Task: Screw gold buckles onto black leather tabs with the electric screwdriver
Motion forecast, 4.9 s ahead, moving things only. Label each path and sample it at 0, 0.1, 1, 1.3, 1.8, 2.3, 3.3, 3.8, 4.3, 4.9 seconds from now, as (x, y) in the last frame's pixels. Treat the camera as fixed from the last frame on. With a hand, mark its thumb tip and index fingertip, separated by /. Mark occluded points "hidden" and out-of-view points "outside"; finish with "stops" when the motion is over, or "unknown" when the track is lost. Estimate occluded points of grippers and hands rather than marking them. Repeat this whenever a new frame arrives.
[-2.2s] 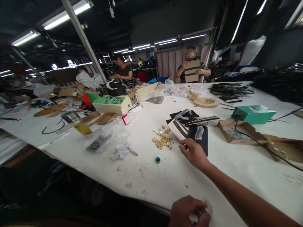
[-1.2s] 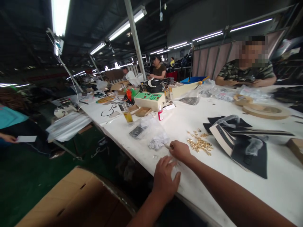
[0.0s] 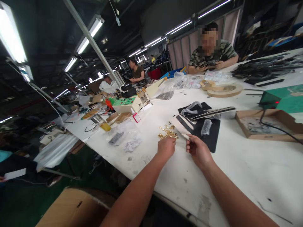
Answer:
small white-handled pointed tool: (185, 136) (186, 136) (167, 156) (166, 156) (167, 154) (165, 155) (161, 159) hidden hidden (181, 144)
gold buckle: hidden hidden (152, 166) (152, 165) (155, 164) (155, 164) (155, 164) (159, 171) (166, 175) (174, 180)
left hand: (174, 143)/(176, 146) (174, 144)/(177, 147) (150, 165)/(154, 166) (154, 165)/(154, 166) (157, 164)/(157, 163) (157, 163)/(156, 163) (158, 164)/(158, 164) (161, 169)/(162, 170) (177, 187)/(179, 185) (161, 144)/(163, 142)
right hand: (189, 138)/(187, 136) (190, 138)/(189, 135) (164, 157)/(167, 154) (163, 158)/(166, 155) (163, 156)/(167, 152) (164, 152)/(166, 154) (162, 156)/(165, 159) unknown

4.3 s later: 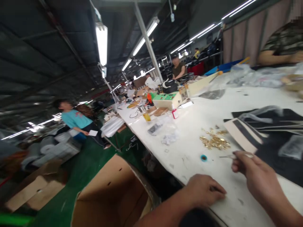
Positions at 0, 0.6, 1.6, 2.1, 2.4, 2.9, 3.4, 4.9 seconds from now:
small white-handled pointed tool: hidden (242, 151) (235, 154) (231, 156) (228, 158) (223, 161) (219, 162) (219, 164)
gold buckle: (213, 178) (223, 188) stops
gold buckle: hidden hidden (207, 140) (200, 141) (201, 149) (203, 166) (207, 168) (208, 169)
left hand: (228, 198)/(231, 197) (206, 144)/(208, 142) (207, 144)/(207, 143) (201, 146)/(201, 143) (191, 148)/(193, 150) (204, 164)/(203, 163) (210, 169)/(204, 169) (210, 170)/(205, 171)

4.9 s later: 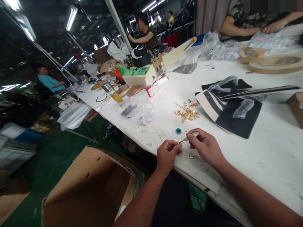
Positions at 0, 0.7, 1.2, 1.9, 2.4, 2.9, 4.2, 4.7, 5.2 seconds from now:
small white-handled pointed tool: (189, 137) (189, 137) (189, 137) (190, 137) (190, 137) (194, 133) hidden hidden hidden
gold buckle: (180, 143) (180, 143) (180, 144) (180, 143) (181, 144) (184, 147) hidden hidden (191, 152)
left hand: (181, 144)/(177, 145) (182, 144)/(177, 145) (182, 144)/(178, 146) (182, 144)/(178, 146) (183, 145)/(178, 146) (185, 148)/(184, 148) (174, 118)/(175, 117) (173, 140)/(172, 139) (185, 147)/(185, 145)
right hand: (187, 134)/(187, 138) (187, 134)/(187, 138) (187, 133)/(188, 138) (187, 134)/(187, 138) (187, 134)/(188, 139) (193, 128)/(193, 134) unknown

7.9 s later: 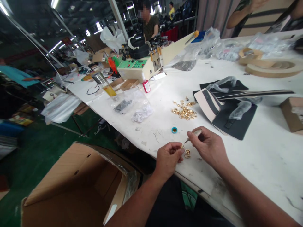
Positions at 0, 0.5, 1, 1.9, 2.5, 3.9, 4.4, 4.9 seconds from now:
small white-handled pointed tool: (193, 136) (187, 128) (180, 127) (184, 123) (186, 119) (196, 144) (196, 144) (204, 139)
gold buckle: hidden hidden hidden (172, 111) (165, 121) (181, 146) (181, 147) (184, 147)
left hand: (185, 149)/(182, 146) (178, 140)/(177, 137) (170, 113)/(170, 109) (170, 112)/(173, 111) (167, 115)/(165, 117) (179, 147)/(178, 145) (180, 148)/(179, 145) (180, 146)/(181, 145)
right hand: (188, 132)/(193, 139) (182, 127)/(183, 127) (176, 125)/(177, 127) (180, 121)/(181, 124) (186, 116)/(184, 120) (191, 141)/(194, 142) (191, 141)/(193, 143) (202, 134)/(203, 139)

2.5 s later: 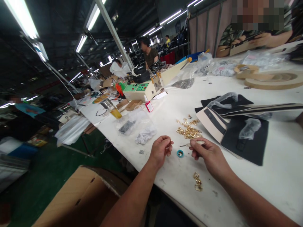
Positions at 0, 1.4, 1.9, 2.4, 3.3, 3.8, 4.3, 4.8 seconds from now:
small white-handled pointed tool: (192, 144) (206, 176) (207, 176) (215, 169) (214, 164) (212, 167) (213, 169) (210, 172)
gold buckle: (171, 143) (190, 174) (191, 174) (195, 173) stops
gold buckle: hidden hidden hidden hidden (179, 127) (174, 135) (168, 144) (177, 167)
left hand: (171, 139)/(169, 140) (187, 179)/(186, 176) (189, 181)/(187, 176) (190, 176)/(191, 174) (178, 129)/(180, 128) (170, 137)/(172, 137) (169, 143)/(168, 145) (177, 165)/(174, 165)
right hand: (191, 141)/(190, 144) (200, 173)/(204, 173) (200, 173)/(204, 174) (212, 163)/(214, 168) (212, 157)/(210, 166) (211, 160)/(209, 168) (212, 162)/(210, 170) (212, 168)/(210, 177)

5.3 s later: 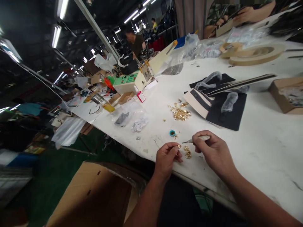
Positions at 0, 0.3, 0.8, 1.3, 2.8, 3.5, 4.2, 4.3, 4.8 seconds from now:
small white-handled pointed tool: (196, 139) (192, 141) (192, 142) (199, 138) (191, 146) (192, 145) (194, 143) (196, 140) (200, 135)
gold buckle: hidden hidden hidden hidden (167, 152) (178, 150) (182, 150) stops
left hand: (178, 146)/(178, 146) (177, 147)/(177, 145) (178, 147)/(178, 145) (181, 149)/(181, 146) (171, 153)/(170, 147) (178, 151)/(177, 145) (182, 153)/(177, 143) (181, 151)/(176, 140) (174, 126)/(177, 124)
right hand: (192, 136)/(193, 140) (189, 139)/(191, 141) (188, 140)/(190, 142) (196, 132)/(197, 138) (190, 143)/(190, 144) (188, 143)/(191, 146) (188, 139)/(191, 146) (192, 134)/(195, 140) (198, 128)/(199, 135)

